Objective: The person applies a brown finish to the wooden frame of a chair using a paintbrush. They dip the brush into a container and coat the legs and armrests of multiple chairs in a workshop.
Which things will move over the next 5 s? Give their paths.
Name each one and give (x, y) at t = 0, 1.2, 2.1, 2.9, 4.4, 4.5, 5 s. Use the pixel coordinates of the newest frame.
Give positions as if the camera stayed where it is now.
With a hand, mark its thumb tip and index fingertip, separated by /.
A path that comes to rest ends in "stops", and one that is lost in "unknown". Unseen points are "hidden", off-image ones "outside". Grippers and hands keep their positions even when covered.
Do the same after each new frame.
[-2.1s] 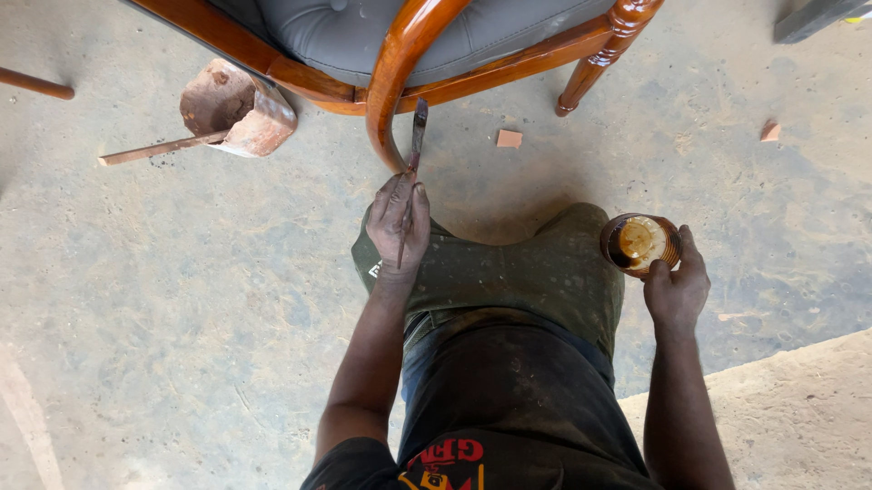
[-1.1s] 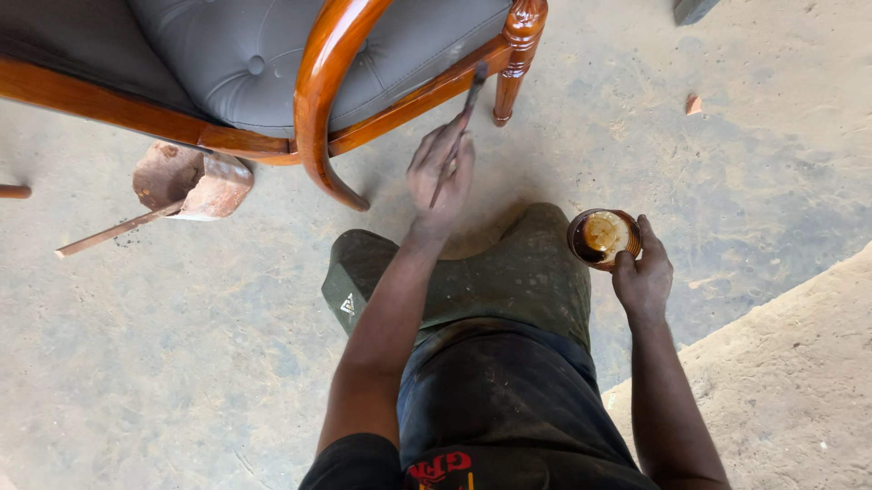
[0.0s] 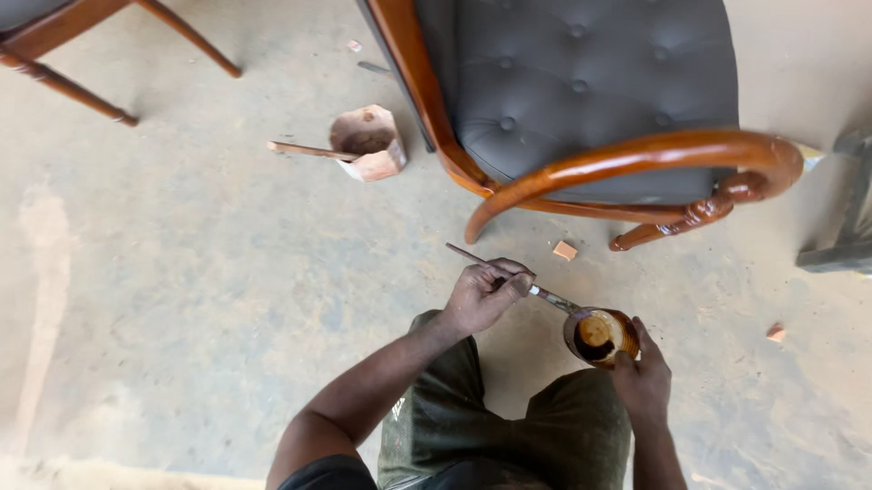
long-handled paintbrush: (518, 280) outside outside hidden outside outside outside
cut plastic varnish container: (601, 338) (247, 405) outside (37, 6) outside outside outside
left hand: (524, 285)/(529, 281) outside outside outside outside outside outside
right hand: (623, 350)/(639, 316) (286, 408)/(285, 293) (38, 114)/(39, 27) (47, 15)/outside outside outside outside

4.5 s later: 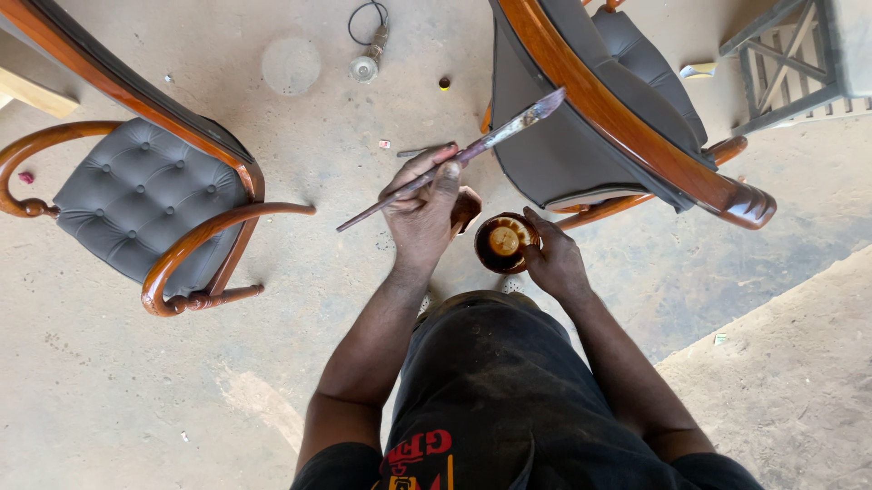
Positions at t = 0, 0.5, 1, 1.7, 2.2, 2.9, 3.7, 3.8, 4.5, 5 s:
long-handled paintbrush: (454, 159) (453, 155) (450, 161) (433, 169) (365, 256) (352, 195) (344, 162) (352, 182) (459, 319) (528, 245)
cut plastic varnish container: (507, 242) (506, 242) (507, 240) (504, 238) (449, 235) (394, 188) (399, 201) (407, 227) (525, 347) (552, 336)
left hand: (452, 169)/(449, 151) (449, 168)/(446, 150) (451, 172)/(449, 151) (431, 182)/(425, 165) (381, 253)/(381, 245) (373, 189)/(367, 184) (356, 174)/(362, 165) (365, 196)/(370, 185) (465, 327)/(471, 320) (528, 247)/(535, 241)
right hand: (529, 244)/(529, 207) (527, 244)/(530, 208) (529, 243)/(530, 206) (526, 241)/(527, 205) (475, 236)/(468, 198) (417, 193)/(410, 152) (406, 224)/(437, 196) (413, 247)/(448, 223) (532, 370)/(561, 351) (558, 351)/(579, 340)

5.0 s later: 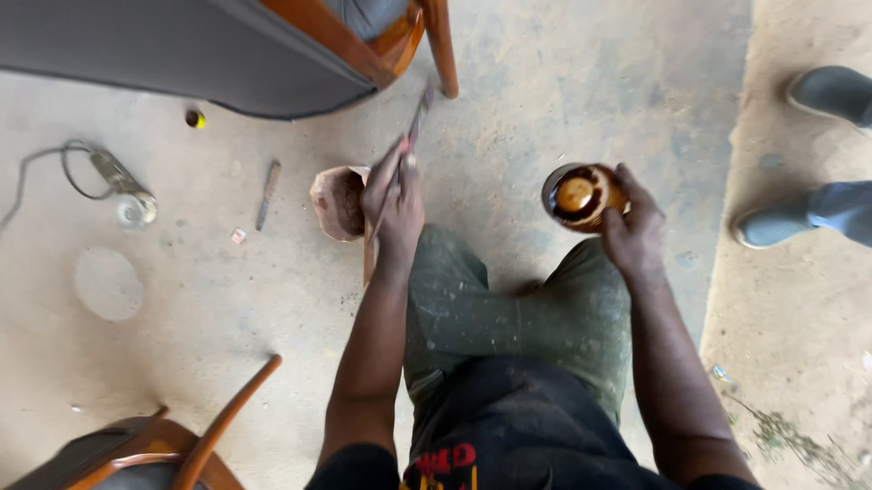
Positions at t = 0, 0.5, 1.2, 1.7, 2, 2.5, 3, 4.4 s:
long-handled paintbrush: (405, 157) (421, 93) (414, 68) (415, 72) (418, 75) (415, 79) (412, 83) (392, 59)
cut plastic varnish container: (583, 197) (619, 174) (637, 184) (636, 182) (634, 183) stops
left hand: (409, 158)/(404, 140) (424, 97)/(415, 76) (416, 77)/(408, 56) (419, 81)/(411, 59) (422, 85)/(415, 64) (420, 90)/(411, 70) (416, 88)/(407, 69) (397, 61)/(388, 39)
right hand: (614, 203)/(620, 157) (648, 188)/(662, 147) (663, 201)/(681, 164) (662, 199)/(678, 160) (658, 200)/(676, 161) stops

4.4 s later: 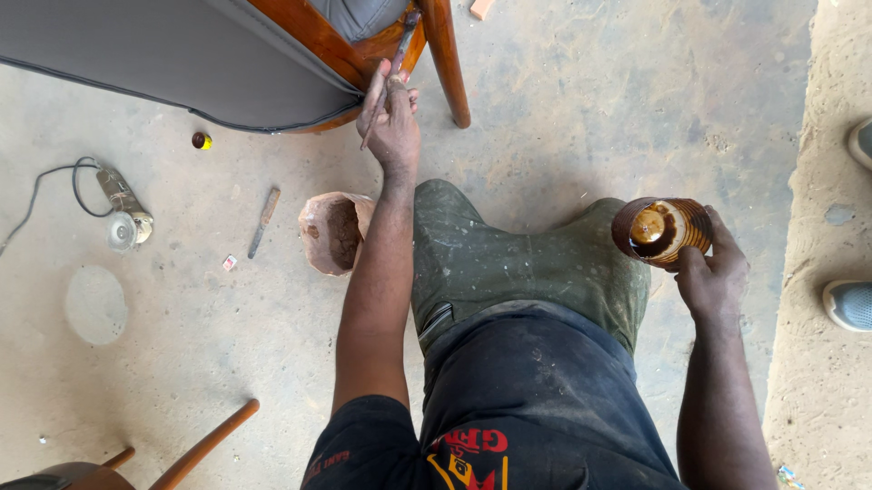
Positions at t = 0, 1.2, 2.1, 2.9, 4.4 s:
long-handled paintbrush: (390, 79) (434, 116) (448, 45) (457, 155) outside
cut plastic varnish container: (661, 231) (660, 230) (672, 235) (631, 221) outside
left hand: (394, 81)/(387, 58) (424, 98)/(437, 99) (469, 58)/(416, 3) (493, 144)/(476, 154) outside
right hand: (693, 251)/(714, 209) (692, 251)/(712, 208) (703, 254)/(724, 211) (659, 225)/(673, 170) outside

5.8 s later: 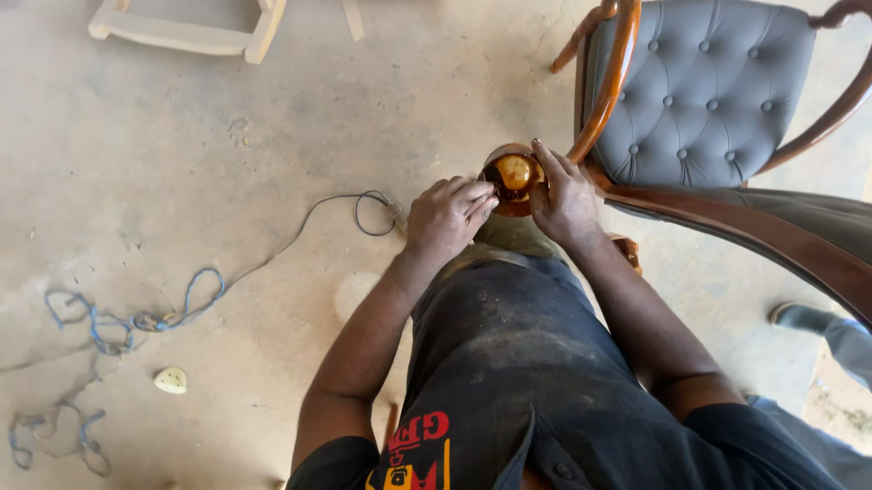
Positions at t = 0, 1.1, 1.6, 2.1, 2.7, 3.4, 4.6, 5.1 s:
long-handled paintbrush: (470, 201) outside outside (498, 63) (530, 103) (546, 140) (544, 115) (543, 117)
cut plastic varnish container: (515, 178) (546, 20) (501, 91) (500, 170) (502, 198) stops
left hand: (496, 202)/(489, 189) outside outside (497, 64)/(502, 66) (527, 106)/(536, 103) (545, 146)/(556, 143) (538, 119)/(548, 114) (535, 123)/(546, 117)
right hand: (539, 185)/(539, 139) (562, 44)/(589, 9) (501, 113)/(529, 110) (497, 184)/(519, 189) (496, 210)/(516, 214) (488, 214)/(505, 218) stops

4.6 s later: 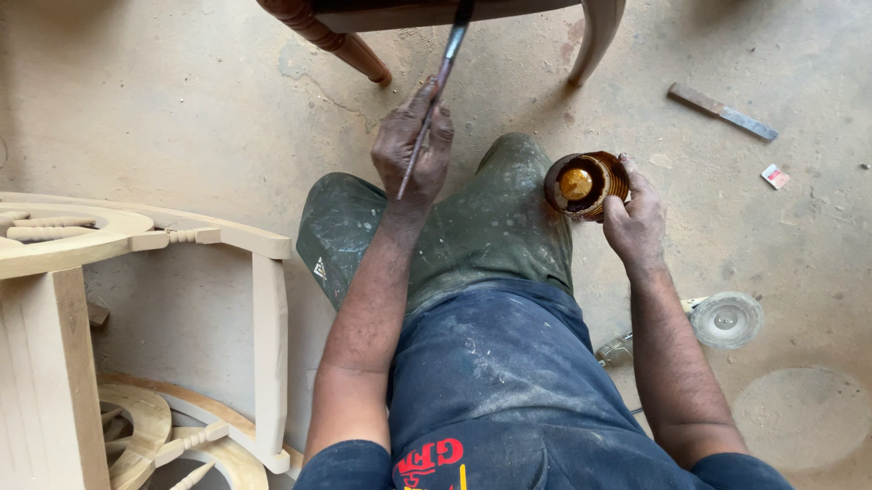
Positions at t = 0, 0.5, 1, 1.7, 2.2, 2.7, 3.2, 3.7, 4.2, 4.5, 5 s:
long-handled paintbrush: (436, 98) (440, 101) (434, 108) (378, 110) (334, 111) (348, 99) (339, 102) (438, 93) (430, 95) (435, 96) (510, 87)
left hand: (446, 111)/(434, 89) (453, 116)/(440, 92) (446, 123)/(434, 101) (392, 126)/(377, 107) (348, 121)/(327, 101) (361, 104)/(345, 83) (351, 99)/(335, 81) (452, 100)/(437, 77) (442, 99)/(427, 76) (444, 101)/(427, 77) (522, 98)/(512, 71)

